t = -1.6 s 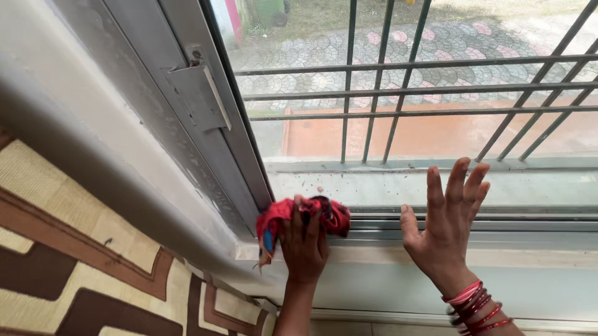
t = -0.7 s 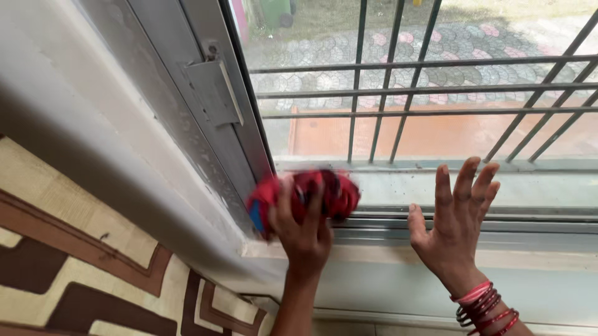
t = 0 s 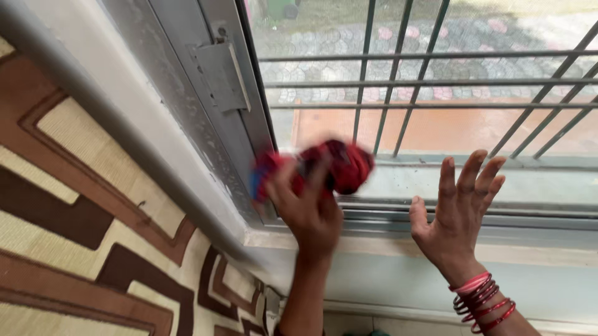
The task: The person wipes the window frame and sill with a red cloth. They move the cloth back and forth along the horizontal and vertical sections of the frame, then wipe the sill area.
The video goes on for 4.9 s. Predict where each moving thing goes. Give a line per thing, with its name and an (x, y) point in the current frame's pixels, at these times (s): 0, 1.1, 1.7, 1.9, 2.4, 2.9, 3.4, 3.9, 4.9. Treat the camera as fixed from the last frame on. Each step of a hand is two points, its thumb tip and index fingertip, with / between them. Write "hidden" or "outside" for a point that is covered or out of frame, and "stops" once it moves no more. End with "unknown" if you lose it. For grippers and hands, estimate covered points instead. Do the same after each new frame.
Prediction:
red cloth: (314, 171) (354, 212) (349, 200) (349, 210) (348, 182) (292, 137) (349, 211) (340, 190) (336, 204)
left hand: (321, 191)/(325, 162) (364, 219)/(376, 202) (354, 206)/(358, 189) (355, 217)/(365, 199) (354, 195)/(356, 173) (300, 176)/(295, 138) (349, 215)/(359, 193) (343, 202)/(350, 181) (331, 210)/(349, 188)
right hand: (413, 196)/(447, 155) (412, 196)/(446, 157) (418, 193)/(446, 157) (412, 195)/(443, 155) (417, 201)/(444, 156) (411, 196)/(444, 156) (416, 191)/(439, 159) (418, 192)/(439, 161) (407, 201)/(432, 164)

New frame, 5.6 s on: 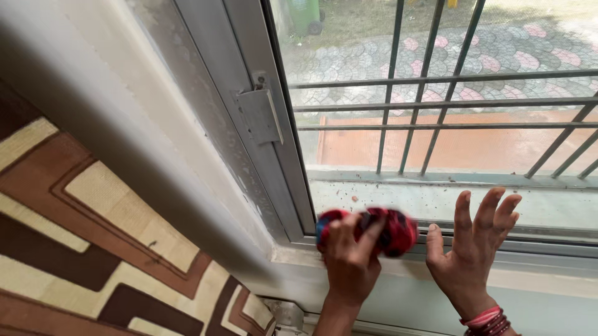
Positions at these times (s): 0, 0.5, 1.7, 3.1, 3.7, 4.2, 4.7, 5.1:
red cloth: (368, 231) (371, 240) (373, 131) (444, 220) (451, 245) (536, 221) outside (548, 240)
left hand: (368, 242)/(380, 214) (383, 250)/(400, 227) (371, 164)/(379, 138) (433, 252)/(446, 212) (378, 231)/(368, 201) (311, 189)/(282, 164) (314, 194)/(280, 169) (312, 194)/(281, 170)
right hand: (434, 228)/(464, 191) (431, 233)/(462, 194) (441, 235)/(461, 198) (436, 253)/(467, 224) (451, 258)/(461, 225) (516, 235)/(555, 207) (569, 204)/outside (543, 245)/(581, 219)

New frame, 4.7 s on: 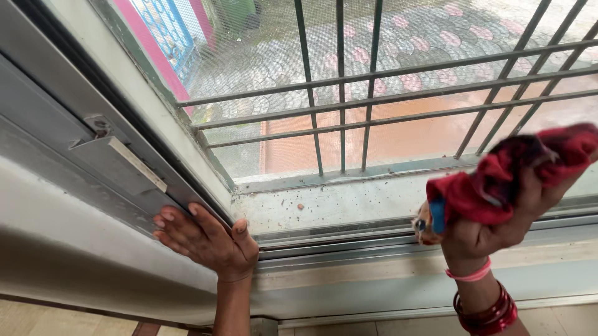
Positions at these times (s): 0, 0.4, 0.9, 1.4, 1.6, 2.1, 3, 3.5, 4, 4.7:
red cloth: (506, 179) (473, 228) (482, 225) (521, 179) (486, 221) (532, 188) (520, 226) (551, 201) (554, 195) (568, 196)
right hand: (483, 195)/(521, 165) (470, 232)/(497, 205) (470, 230)/(509, 201) (504, 180)/(564, 156) (468, 216)/(517, 201) (514, 189)/(572, 170) (511, 217)/(564, 203) (554, 193)/(593, 179) (576, 195)/(560, 187) (577, 195)/(565, 192)

